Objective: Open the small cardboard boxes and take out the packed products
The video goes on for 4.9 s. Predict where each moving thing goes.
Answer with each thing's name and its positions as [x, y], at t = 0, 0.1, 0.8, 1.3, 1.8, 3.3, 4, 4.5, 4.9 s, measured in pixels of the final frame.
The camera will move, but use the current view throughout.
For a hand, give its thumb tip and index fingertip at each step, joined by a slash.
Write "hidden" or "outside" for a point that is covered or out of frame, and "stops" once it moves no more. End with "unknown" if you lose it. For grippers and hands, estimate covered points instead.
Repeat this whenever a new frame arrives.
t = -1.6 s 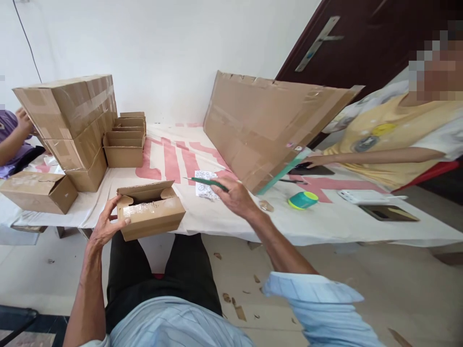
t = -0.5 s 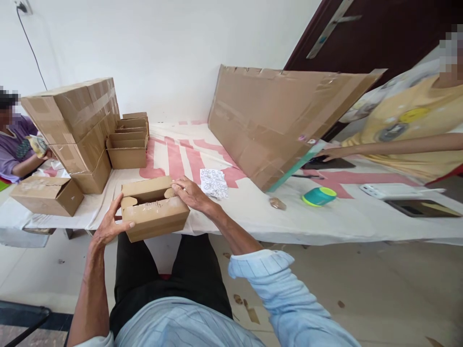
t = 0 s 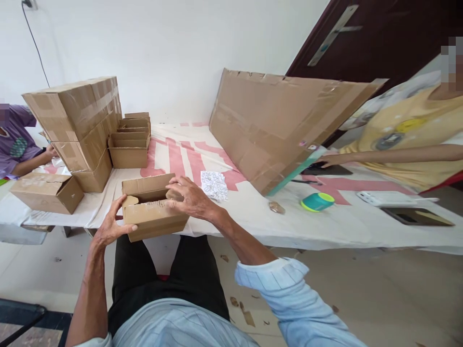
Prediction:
small cardboard box with open flaps: [154, 207] [153, 208] [153, 212] [153, 211] [157, 211] [161, 216] hidden hidden hidden
red snack packet: hidden hidden [158, 214] [158, 214] [158, 214] [154, 221] [163, 208] [165, 205] [159, 206]
left hand: [136, 224]/[127, 194] [136, 224]/[127, 195] [128, 223]/[128, 196] [140, 220]/[129, 196] [143, 220]/[130, 194] [144, 246]/[131, 207] unknown
right hand: [166, 202]/[165, 194] [165, 207]/[164, 202] [173, 224]/[172, 227] [180, 202]/[176, 195] [190, 196]/[188, 193] [174, 220]/[172, 222] [176, 212]/[170, 214] [175, 209]/[173, 211] [174, 207]/[172, 210]

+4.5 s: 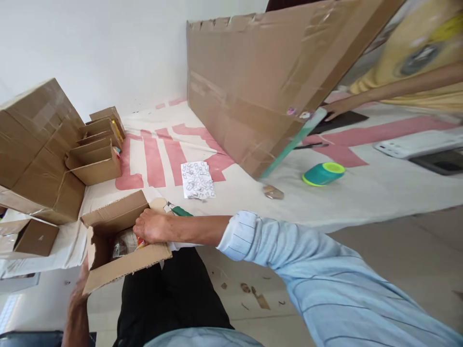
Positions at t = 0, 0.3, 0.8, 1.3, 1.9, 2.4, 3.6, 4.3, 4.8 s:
small cardboard box with open flaps: hidden hidden [131, 231] [127, 240] [96, 279] stops
red snack packet: [130, 242] [123, 245] [113, 248] [96, 240] [73, 229] [84, 219] [104, 213] [68, 203] [63, 205]
right hand: [148, 235]/[147, 236] [147, 234]/[147, 235] [134, 217]/[139, 223] [123, 206]/[136, 204] [106, 188]/[114, 191] [114, 188]/[122, 185] [123, 196]/[136, 196] [102, 178]/[123, 176] [102, 179]/[121, 180]

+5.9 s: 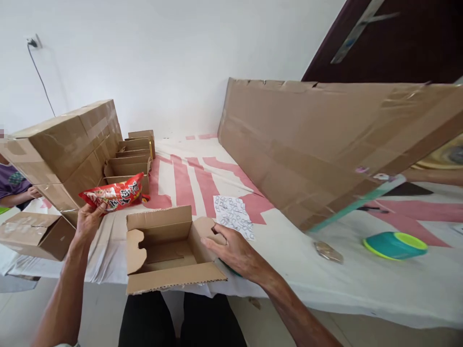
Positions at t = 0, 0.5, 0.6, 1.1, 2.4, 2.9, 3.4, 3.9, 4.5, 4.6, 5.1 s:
small cardboard box with open flaps: [171, 253] [173, 258] [177, 263] [178, 263] [178, 263] [174, 258] [167, 246] [165, 230] [193, 159] [190, 172] [204, 197]
red snack packet: [116, 194] [138, 186] [136, 186] [137, 187] [143, 177] [144, 173] [157, 219] [157, 219] [157, 219] [157, 219] [144, 198]
left hand: [109, 202]/[107, 199] [129, 194]/[123, 195] [129, 193]/[124, 195] [131, 192]/[126, 193] [144, 191]/[143, 180] [142, 190]/[144, 175] [149, 216]/[149, 202] [147, 224]/[148, 228] [138, 156]/[142, 152] [143, 173]/[146, 165] [132, 196]/[137, 187]
right hand: [204, 239]/[219, 244] [210, 248]/[220, 256] [209, 249]/[225, 260] [206, 249]/[209, 254] [210, 253]/[211, 248] [209, 250]/[214, 256] [205, 246]/[217, 253] unknown

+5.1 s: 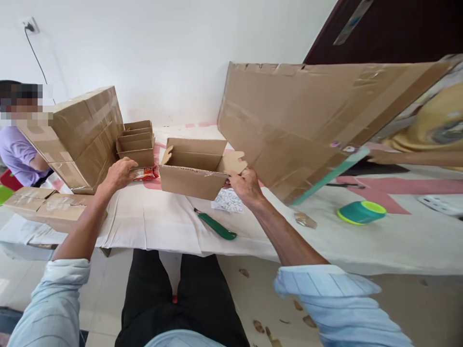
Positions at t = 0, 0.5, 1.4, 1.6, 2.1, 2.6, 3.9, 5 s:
small cardboard box with open flaps: [197, 170] [186, 176] [164, 188] [164, 191] [165, 191] [167, 189] [134, 170] [135, 158]
red snack packet: [145, 173] [147, 173] [144, 169] [143, 169] [145, 171] [145, 166] [157, 147] [157, 147]
left hand: [134, 174]/[138, 167] [138, 181]/[141, 179] [138, 165]/[139, 165] [139, 166]/[139, 164] [141, 176]/[143, 167] [141, 172]/[143, 170] [143, 187]/[140, 193] [145, 166]/[143, 174]

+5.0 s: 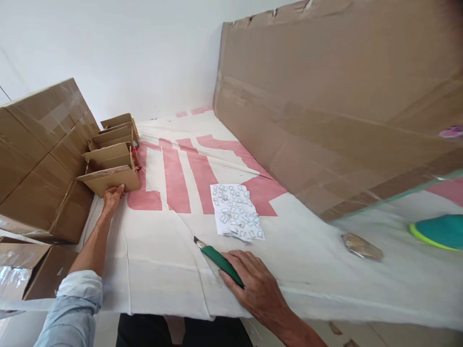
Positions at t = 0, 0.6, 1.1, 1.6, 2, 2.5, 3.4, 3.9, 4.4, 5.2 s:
small cardboard box with open flaps: [111, 173] [111, 164] [107, 174] stops
small taped cardboard box: [33, 272] [33, 272] [33, 272] [33, 272] [33, 272] [33, 272] [33, 272] [33, 272] [33, 272] [26, 283]
left hand: [124, 183]/[124, 192] [124, 176]/[123, 183] [136, 202]/[130, 197] outside/[120, 325] outside/[107, 329] [112, 343]/[116, 323] [208, 229]/[208, 203] [211, 227]/[216, 205] [179, 283]/[182, 269] [54, 294]/[24, 280]
right hand: [223, 266]/[218, 256] [221, 262]/[216, 252] [212, 253]/[214, 244] [216, 257]/[214, 251] [216, 258]/[215, 253] [224, 252]/[222, 238] [247, 231]/[254, 211] [251, 227]/[255, 209] [262, 261]/[260, 249] [231, 287]/[236, 277]

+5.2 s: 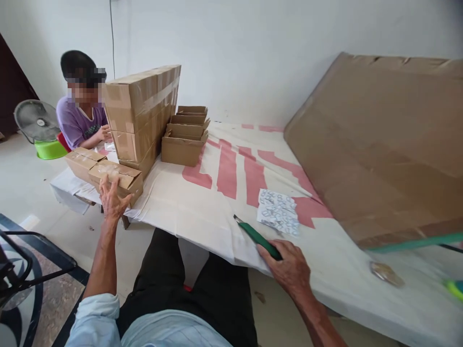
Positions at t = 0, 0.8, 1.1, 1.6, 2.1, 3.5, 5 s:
small taped cardboard box: [117, 180] [118, 180] [134, 182] [156, 186] [179, 190] [226, 212] [224, 214]
left hand: [132, 195]/[121, 177] [129, 197]/[123, 176] [145, 202]/[141, 182] unknown
right hand: [261, 246]/[265, 245] [261, 244]/[264, 244] [261, 244]/[265, 245] [262, 233]/[263, 232] [262, 232]/[264, 233] [266, 240]/[269, 239] [209, 201]/[209, 203]

